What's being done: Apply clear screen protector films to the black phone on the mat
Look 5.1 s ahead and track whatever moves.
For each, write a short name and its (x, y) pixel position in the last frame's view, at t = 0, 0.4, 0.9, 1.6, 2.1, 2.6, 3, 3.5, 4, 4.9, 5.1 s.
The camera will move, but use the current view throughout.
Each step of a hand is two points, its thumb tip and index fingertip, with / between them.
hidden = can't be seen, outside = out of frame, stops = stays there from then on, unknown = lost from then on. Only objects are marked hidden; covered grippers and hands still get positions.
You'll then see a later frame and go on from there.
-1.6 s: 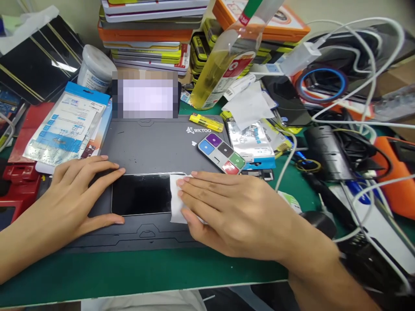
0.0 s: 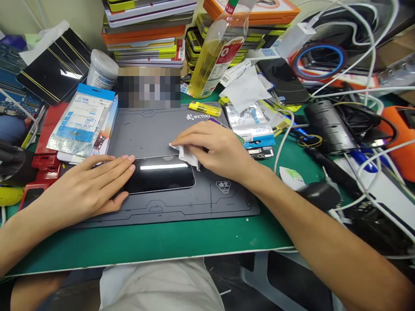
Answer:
white cleaning wipe: (187, 155) (186, 154) (186, 149) (192, 143) (189, 131) stops
right hand: (186, 141)/(168, 149) (185, 140)/(168, 145) (175, 147)/(166, 143) (180, 143)/(163, 140) (169, 172)/(162, 165) (169, 193)/(163, 164) (168, 189)/(163, 164) (168, 186)/(163, 164) (169, 185)/(162, 164) (169, 192)/(162, 165) (169, 192)/(163, 164)

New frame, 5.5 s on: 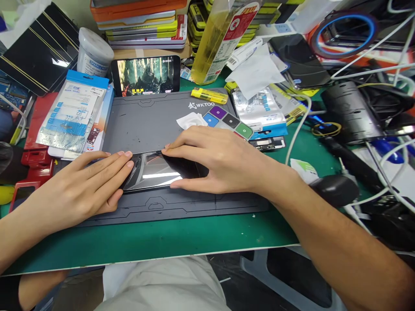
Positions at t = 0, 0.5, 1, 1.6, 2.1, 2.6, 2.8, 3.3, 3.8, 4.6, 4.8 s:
white cleaning wipe: (191, 120) (191, 120) (191, 120) (192, 144) (177, 152) (154, 156) (142, 158) (131, 160) (132, 168) (152, 152) (167, 168)
clear black-edged screen protector: (156, 168) (157, 167) (156, 159) (79, 114) (61, 108) (68, 114) (69, 110) (72, 108) (73, 111) stops
left hand: (118, 183)/(149, 163) (113, 183)/(144, 162) (111, 173)/(138, 158) (50, 106)/(83, 107) (33, 102)/(51, 100) (50, 115)/(71, 101) (52, 117)/(73, 105) (57, 117)/(74, 106) (60, 119)/(75, 109) (60, 118)/(73, 106) (61, 119)/(77, 107)
right hand: (168, 181)/(161, 158) (170, 177)/(161, 159) (183, 150)/(161, 138) (193, 135)/(184, 143) (181, 163)/(174, 164) (163, 189)/(145, 167) (148, 209)/(128, 169) (126, 227)/(115, 171) (128, 229)/(117, 179) (142, 202)/(133, 156) (154, 228)/(143, 171)

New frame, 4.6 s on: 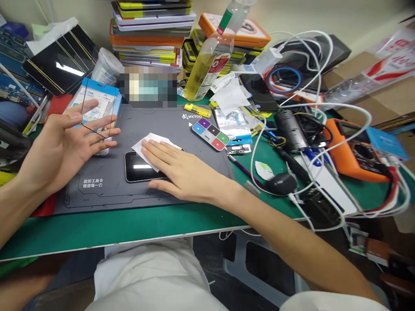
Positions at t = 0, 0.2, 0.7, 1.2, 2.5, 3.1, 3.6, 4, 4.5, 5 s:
white cleaning wipe: (154, 149) (167, 163) (175, 152) (207, 164) (188, 125) stops
clear black-edged screen protector: (99, 109) (101, 110) (113, 100) (158, 136) (158, 162) stops
left hand: (90, 114)/(95, 106) (92, 115)/(99, 107) (112, 141)/(108, 106) (123, 168)/(140, 146) (123, 178)/(152, 158) (126, 179)/(150, 158) (129, 180)/(150, 164) (128, 179)/(151, 161) stops
right hand: (145, 191)/(137, 153) (155, 213)/(146, 166) (165, 184)/(159, 151) (208, 149)/(191, 148) (173, 179)/(166, 149) (172, 180)/(167, 152) (174, 180)/(168, 152) (181, 160)/(174, 147) (191, 146)/(178, 151) (189, 147)/(178, 152)

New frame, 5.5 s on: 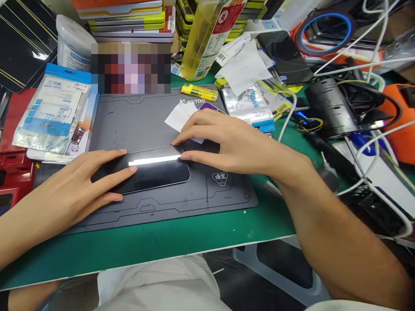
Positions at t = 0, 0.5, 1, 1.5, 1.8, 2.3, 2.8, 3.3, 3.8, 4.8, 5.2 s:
left hand: (114, 195)/(138, 167) (112, 192)/(137, 169) (113, 192)/(138, 167) (116, 192)/(134, 157) (117, 191)/(131, 151) (115, 190)/(128, 149) (115, 190)/(127, 148) (115, 189)/(129, 148) (116, 191)/(127, 147) (119, 195)/(127, 151) (117, 192)/(128, 150)
right hand: (179, 154)/(173, 151) (184, 142)/(172, 151) (177, 155)/(173, 151) (177, 155)/(173, 153) (177, 156)/(173, 153) (179, 145)/(168, 136) (182, 134)/(166, 129) (172, 188)/(159, 152) stops

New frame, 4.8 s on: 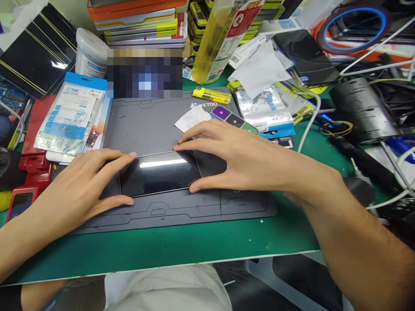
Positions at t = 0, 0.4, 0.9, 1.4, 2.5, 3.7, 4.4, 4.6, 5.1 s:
left hand: (129, 197)/(139, 153) (128, 193)/(139, 153) (126, 194)/(137, 168) (125, 192)/(138, 172) (124, 192)/(138, 170) (123, 192)/(138, 169) (127, 191)/(138, 157) (127, 191)/(138, 158) (125, 190)/(137, 154)
right hand: (184, 194)/(169, 156) (183, 193)/(169, 155) (183, 194)/(169, 156) (191, 188)/(182, 155) (193, 176)/(185, 154) stops

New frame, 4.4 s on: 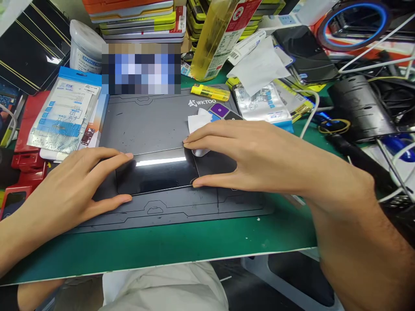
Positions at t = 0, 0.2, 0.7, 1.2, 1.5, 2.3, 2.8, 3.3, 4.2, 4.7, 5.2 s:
white cleaning wipe: (200, 124) (200, 124) (200, 124) (200, 124) (200, 124) (200, 124) (200, 124) (200, 124) (195, 161) (187, 174) (172, 182)
clear black-edged screen protector: (157, 171) (157, 171) (157, 171) (157, 171) (156, 171) (156, 172) (155, 173) (156, 172) (145, 179) stops
left hand: (123, 190)/(134, 155) (123, 190)/(134, 156) (122, 188)/(133, 152) (122, 186)/(133, 153) (119, 183)/(133, 153) (125, 195)/(134, 149) (126, 194)/(132, 150) (126, 194)/(136, 155) (125, 194)/(132, 151) (132, 197)/(133, 159) (136, 197)/(133, 160)
right hand: (190, 177)/(183, 153) (189, 176)/(183, 153) (189, 176)/(183, 153) (189, 175)/(183, 152) (190, 175)/(183, 153) (189, 175)/(184, 151) (190, 176)/(183, 151) (190, 174)/(182, 151) (197, 157)/(194, 168) (184, 170)/(177, 182) (166, 186)/(160, 190)

